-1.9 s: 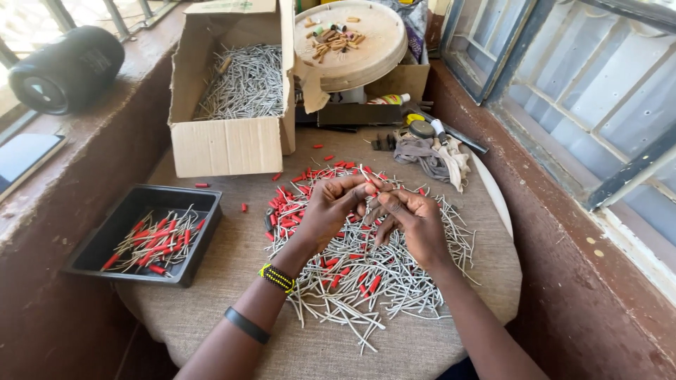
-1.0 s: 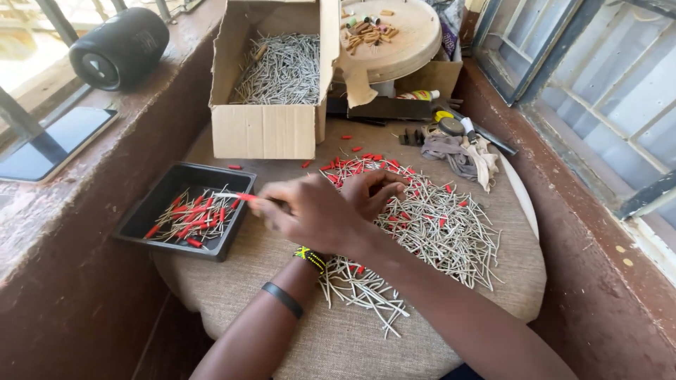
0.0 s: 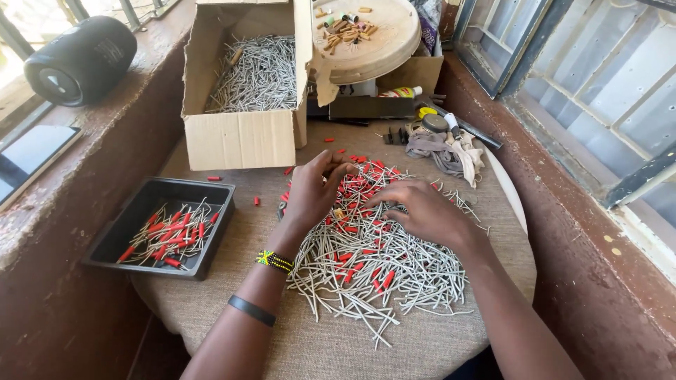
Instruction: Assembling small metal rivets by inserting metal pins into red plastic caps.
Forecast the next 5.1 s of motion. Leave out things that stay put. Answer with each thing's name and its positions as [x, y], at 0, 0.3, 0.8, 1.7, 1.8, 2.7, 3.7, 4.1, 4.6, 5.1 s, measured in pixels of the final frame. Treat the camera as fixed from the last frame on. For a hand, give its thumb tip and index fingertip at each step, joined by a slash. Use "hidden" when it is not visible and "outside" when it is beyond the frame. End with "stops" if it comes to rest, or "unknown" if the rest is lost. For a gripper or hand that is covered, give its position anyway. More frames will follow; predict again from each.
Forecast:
red plastic cap: hidden [345, 159] [358, 166] [382, 178] [380, 177] [340, 200] hidden hidden hidden hidden
gray metal pin: hidden [390, 180] [378, 172] [376, 174] [375, 173] hidden hidden hidden hidden hidden
red plastic cap: hidden hidden hidden hidden hidden hidden hidden [370, 182] [375, 182] [382, 191]
left hand: [351, 166]/[352, 164] [345, 154]/[347, 157] [356, 159]/[357, 169] [382, 167]/[386, 173] [380, 168]/[385, 170] [365, 211]/[371, 185] [354, 211]/[351, 208] [365, 180]/[367, 180] [370, 180]/[372, 181] [378, 185]/[383, 183]
right hand: [384, 217]/[369, 207] [395, 186]/[391, 178] [396, 183]/[397, 174] [379, 187]/[383, 170] [386, 183]/[384, 177] [348, 202]/[338, 202] [401, 194]/[387, 183] [394, 195]/[392, 183] [403, 190]/[398, 179] [394, 195]/[388, 182]

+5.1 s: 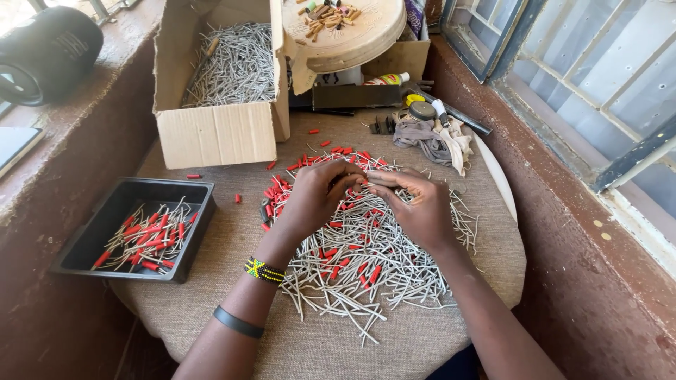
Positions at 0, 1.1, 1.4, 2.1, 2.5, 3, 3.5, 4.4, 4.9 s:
red plastic cap: hidden hidden hidden hidden [354, 176] [367, 177] [376, 180] [365, 182] [372, 187]
gray metal pin: hidden hidden hidden [382, 206] [394, 187] [402, 182] [402, 175] [385, 184] [387, 187]
left hand: [360, 177]/[364, 176] [361, 210]/[362, 200] [330, 173]/[341, 170] [315, 185]/[315, 177] [350, 175]/[351, 171] [364, 179]/[372, 168] [368, 178]/[379, 171] [359, 176]/[367, 186] [369, 186]/[374, 192]
right hand: [376, 187]/[369, 175] [174, 231]/[161, 210] [359, 205]/[352, 191] [383, 212]/[380, 204] [398, 190]/[388, 174] [407, 182]/[406, 169] [426, 175]/[429, 166] [403, 191]/[396, 188] [405, 189]/[396, 186]

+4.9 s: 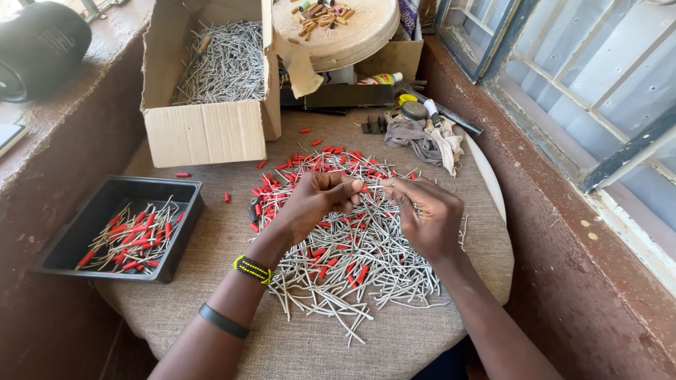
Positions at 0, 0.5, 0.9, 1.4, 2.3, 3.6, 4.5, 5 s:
red plastic cap: [362, 187] [356, 182] [215, 179] hidden hidden hidden hidden hidden
gray metal pin: [377, 187] [370, 182] [229, 172] hidden hidden hidden hidden hidden
red plastic cap: hidden hidden hidden hidden [366, 169] [378, 174] [338, 152] [364, 168]
gray metal pin: hidden hidden hidden hidden [401, 180] [396, 181] [396, 195] [388, 174]
left hand: [360, 185]/[365, 192] [358, 185]/[361, 172] [204, 187]/[209, 181] [331, 185]/[340, 188] [358, 164]/[362, 153] [371, 168]/[364, 151] [330, 148]/[334, 146] [358, 160]/[358, 164]
right hand: [395, 188]/[386, 185] [396, 188]/[386, 161] [405, 179]/[399, 164] [404, 182]/[395, 160] [398, 178]/[403, 175] [390, 182]/[399, 180] [405, 188]/[404, 189] [407, 177]/[407, 175]

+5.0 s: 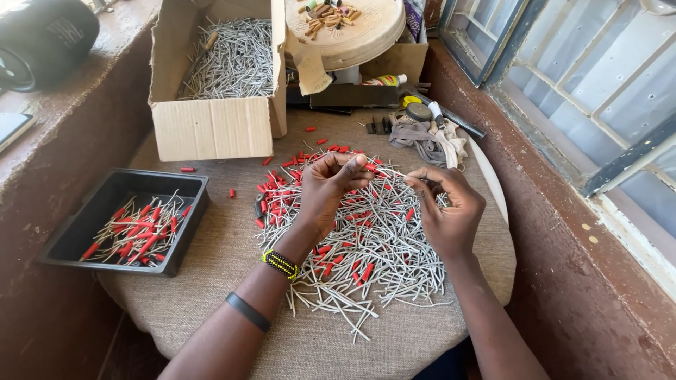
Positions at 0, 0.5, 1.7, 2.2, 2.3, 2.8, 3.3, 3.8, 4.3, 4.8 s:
red plastic cap: [370, 167] [374, 167] [382, 177] [381, 182] [381, 183] [378, 182] [167, 224] hidden hidden hidden
gray metal pin: [394, 173] [395, 171] [393, 177] [386, 182] [385, 183] [366, 179] [147, 232] hidden hidden hidden
left hand: [364, 159]/[363, 163] [368, 158]/[365, 167] [380, 180]/[378, 170] [372, 183]/[377, 178] [374, 184]/[379, 180] [377, 196]/[372, 154] [382, 207]/[380, 201] [359, 212]/[359, 204] [361, 203]/[361, 192] [349, 207]/[351, 203]
right hand: [412, 176]/[413, 174] [413, 173]/[413, 177] [394, 181]/[397, 184] [393, 177]/[393, 178] [393, 181]/[391, 182] [391, 183]/[387, 182] [176, 215]/[175, 211] [376, 232]/[375, 201] [382, 238]/[380, 223] [388, 178]/[386, 172]

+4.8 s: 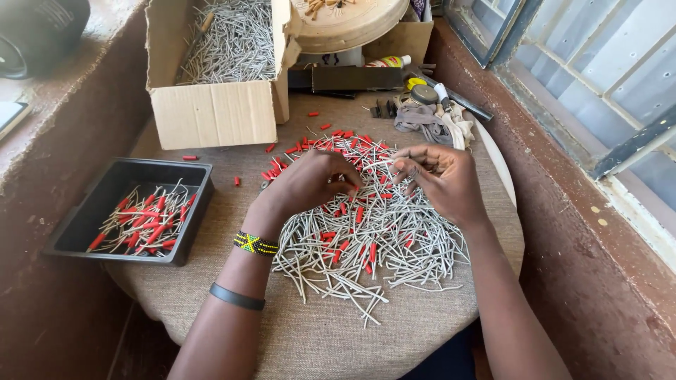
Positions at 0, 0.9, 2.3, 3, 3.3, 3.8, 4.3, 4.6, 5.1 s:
red plastic cap: [358, 191] [371, 159] hidden hidden hidden hidden hidden hidden hidden
red plastic cap: hidden hidden hidden hidden [358, 215] [365, 205] [371, 163] [374, 163] [381, 165]
gray metal pin: hidden hidden hidden hidden hidden [381, 205] [398, 166] stops
left hand: [357, 193]/[360, 189] [370, 160]/[375, 156] [337, 182]/[345, 177] [368, 220]/[368, 209] [360, 221]/[362, 209] [363, 211]/[366, 201] [372, 166]/[368, 166] [375, 167]/[373, 167] [380, 166]/[379, 169]
right hand: [397, 162]/[396, 157] [414, 166]/[408, 161] [413, 164]/[398, 156] [392, 189]/[385, 184] [385, 208]/[383, 209] [386, 206]/[385, 206] [411, 165]/[410, 166] stops

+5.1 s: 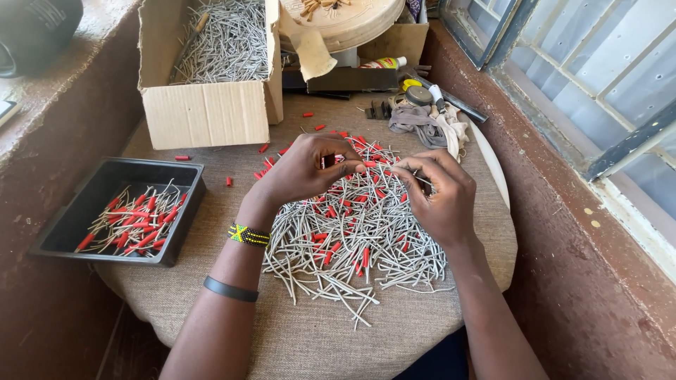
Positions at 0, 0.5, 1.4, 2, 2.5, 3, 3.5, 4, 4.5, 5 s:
red plastic cap: [369, 164] [377, 161] [377, 163] [378, 167] [383, 167] [383, 160] [385, 168] [378, 170] [384, 168] [309, 172]
gray metal pin: [387, 166] [391, 165] [393, 164] [392, 169] [396, 167] [406, 159] [395, 169] [387, 174] [394, 173] hidden
left hand: [368, 165]/[367, 168] [370, 164]/[373, 165] [367, 159]/[369, 174] [368, 160]/[373, 173] [372, 161]/[377, 172] [372, 157]/[382, 159] [378, 166]/[387, 163] [371, 163]/[379, 165] [380, 171]/[380, 151] [362, 191]/[358, 178]
right hand: [397, 164]/[398, 166] [397, 166]/[397, 167] [409, 161]/[404, 159] [403, 164]/[398, 163] [408, 162]/[405, 158] [398, 171]/[399, 149] [401, 167]/[397, 167] [393, 177]/[381, 183] [392, 177]/[384, 170] [323, 172]/[317, 168]

